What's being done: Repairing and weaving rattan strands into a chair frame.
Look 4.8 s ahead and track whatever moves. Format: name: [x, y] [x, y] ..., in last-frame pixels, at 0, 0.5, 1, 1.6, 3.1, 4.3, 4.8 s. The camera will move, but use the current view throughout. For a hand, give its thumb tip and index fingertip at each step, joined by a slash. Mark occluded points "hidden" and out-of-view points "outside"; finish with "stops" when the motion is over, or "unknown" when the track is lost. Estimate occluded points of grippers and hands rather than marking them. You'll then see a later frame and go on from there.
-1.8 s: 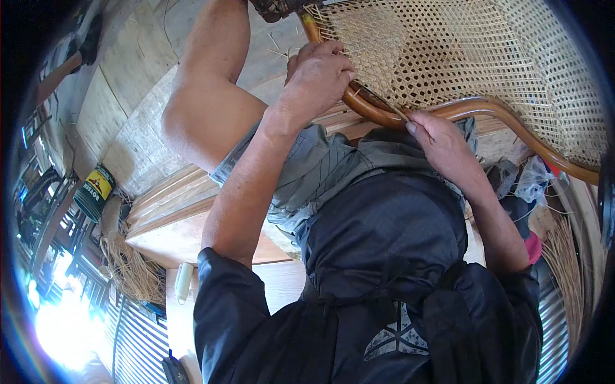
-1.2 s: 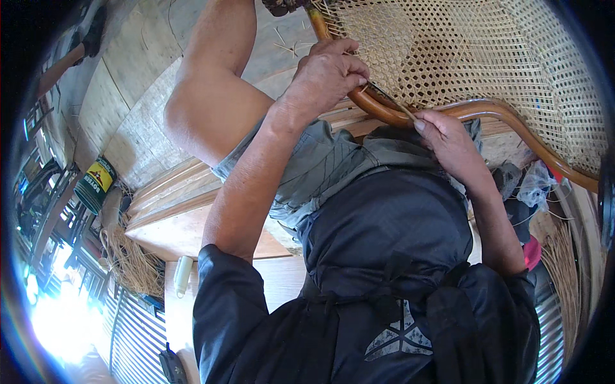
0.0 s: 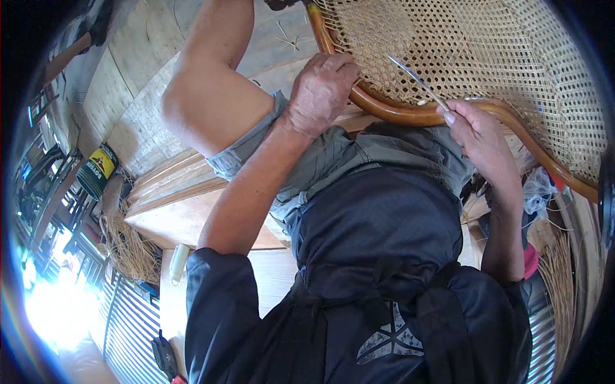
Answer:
metal awl with pale handle: [430, 92] [435, 89] [411, 97] [422, 84] [404, 60] [390, 57] [391, 54]
right hand: [446, 114]/[446, 119] [449, 109]/[445, 108] [439, 109]/[433, 97] [450, 101]/[443, 89] outside outside/[405, 7] unknown

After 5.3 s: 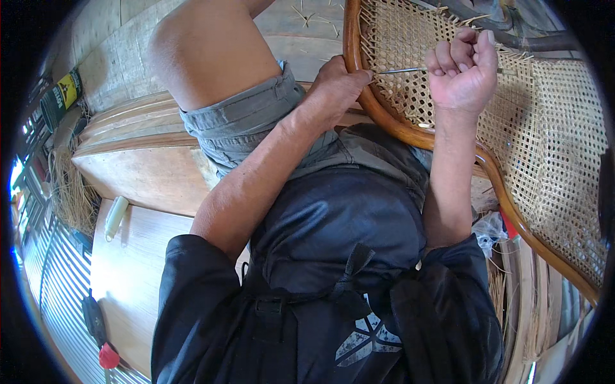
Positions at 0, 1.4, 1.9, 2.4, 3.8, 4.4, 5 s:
metal awl with pale handle: [421, 69] [416, 71] [419, 70] hidden [421, 67] [406, 62] [410, 61]
left hand: [368, 72]/[365, 69] [367, 72]/[367, 67] [366, 75]/[360, 71] [363, 64]/[365, 64] [371, 72]/[365, 67] [350, 55]/[362, 61] [346, 50]/[363, 56]

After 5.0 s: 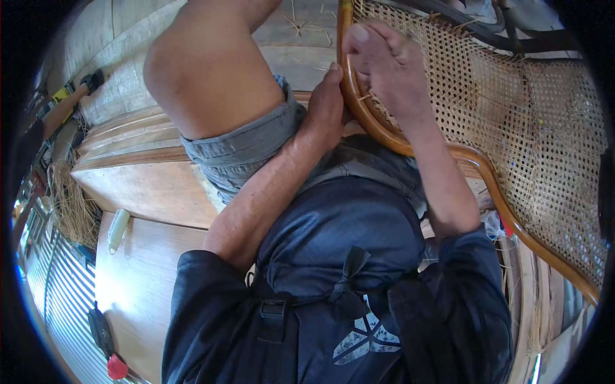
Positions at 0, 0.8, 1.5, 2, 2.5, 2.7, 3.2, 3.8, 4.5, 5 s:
metal awl with pale handle: [403, 74] [408, 73] [393, 58] [371, 59] [375, 25] hidden hidden hidden hidden hidden
black-handled cutters: hidden hidden hidden hidden hidden hidden hidden [418, 212] [432, 219] [413, 155]
left hand: [340, 64]/[357, 67] [355, 70]/[358, 72] [370, 81]/[364, 72] [364, 77]/[363, 77] [366, 82]/[362, 75] [366, 79]/[363, 71] [373, 146]/[378, 109] [373, 93]/[370, 93] [353, 92]/[342, 87] [351, 99]/[345, 93]
right hand: [364, 19]/[351, 37] [475, 34]/[449, 36] [472, 16]/[449, 30] [345, 10]/[345, 24] [330, 12]/[332, 36] outside [498, 195]/[482, 172] [424, 215]/[427, 212] [433, 222]/[442, 208] [414, 158]/[416, 186]

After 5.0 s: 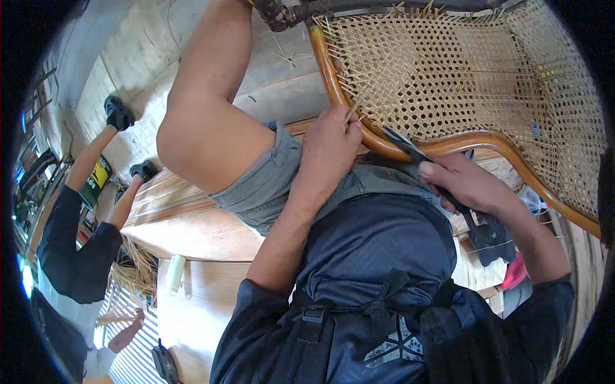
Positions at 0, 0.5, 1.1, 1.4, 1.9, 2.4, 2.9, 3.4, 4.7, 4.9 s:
metal awl with pale handle: hidden hidden hidden hidden [522, 183] [480, 169] [423, 155] hidden outside outside
black-handled cutters: [423, 161] [392, 141] [461, 216] [466, 222] [476, 236] [488, 256] [445, 214] [494, 223] [460, 17] [485, 134]
short rattan strand: [354, 108] [357, 110] [360, 145] [455, 258] hidden hidden hidden hidden hidden hidden
long rattan strand: [446, 2] [446, 2] [446, 2] [446, 2] [446, 2] [446, 2] [446, 2] outside [434, 6] outside
left hand: [353, 123]/[347, 118] [359, 124]/[352, 122] [371, 146]/[377, 135] [457, 252]/[463, 242] [448, 356]/[475, 354] [464, 178]/[458, 167] [448, 141]/[445, 154] outside outside [443, 7]/[431, 12]
right hand: [421, 166]/[435, 191] [387, 150]/[425, 186] [453, 225]/[463, 211] [462, 215]/[452, 211] [517, 193]/[500, 192] [434, 197]/[440, 179] [441, 218]/[445, 217] [481, 223]/[489, 205] [457, 47]/[474, 52] [475, 154]/[482, 153]

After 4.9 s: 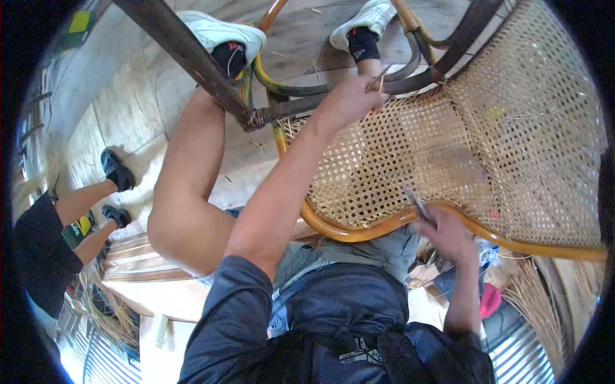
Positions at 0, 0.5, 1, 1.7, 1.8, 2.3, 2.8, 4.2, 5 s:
metal awl with pale handle: [378, 79] [370, 175] [300, 250] [462, 351] [455, 302] [453, 333] [256, 226] [368, 252] [409, 276]
black-handled cutters: [421, 209] [406, 282] [405, 285] stops
dark stone block: [454, 251] [454, 251] [454, 251] [448, 247] [446, 245] [462, 271] [346, 225] [446, 265] [450, 271]
long rattan strand: [381, 86] [375, 145] [364, 216] [523, 324] [498, 307] [484, 349] [277, 213] hidden hidden
left hand: [387, 97]/[377, 102] [386, 191]/[382, 198] [315, 259]/[312, 259] [471, 322]/[477, 306] [457, 303]/[458, 292] [445, 333]/[453, 326] [283, 232]/[289, 228] [382, 268]/[387, 251] [411, 280]/[421, 272]
right hand: [417, 224]/[426, 220] [413, 263]/[418, 256] [405, 131]/[401, 124] [449, 256]/[457, 253] [448, 251]/[462, 249] [458, 276]/[474, 263] [355, 243]/[338, 222] [459, 261]/[464, 256] [480, 277]/[479, 272]

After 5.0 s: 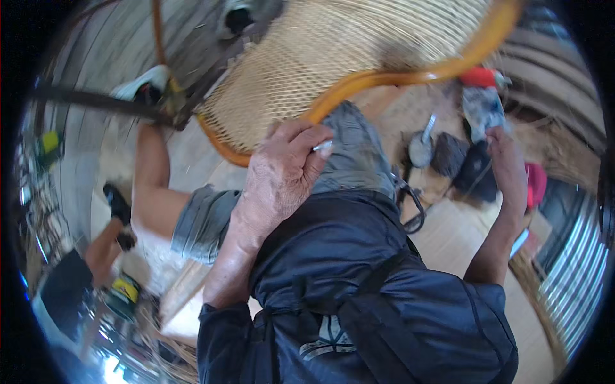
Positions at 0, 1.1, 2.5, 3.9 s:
metal awl with pale handle: [322, 147] [405, 147] [217, 54] hidden
long rattan strand: hidden [391, 81] [266, 47] hidden
left hand: [331, 152]/[335, 135] [390, 132]/[398, 116] [231, 67]/[229, 70] [239, 54]/[239, 58]
right hand: [485, 143]/[481, 139] [406, 99]/[401, 106] [271, 48]/[275, 49] [265, 57]/[264, 52]

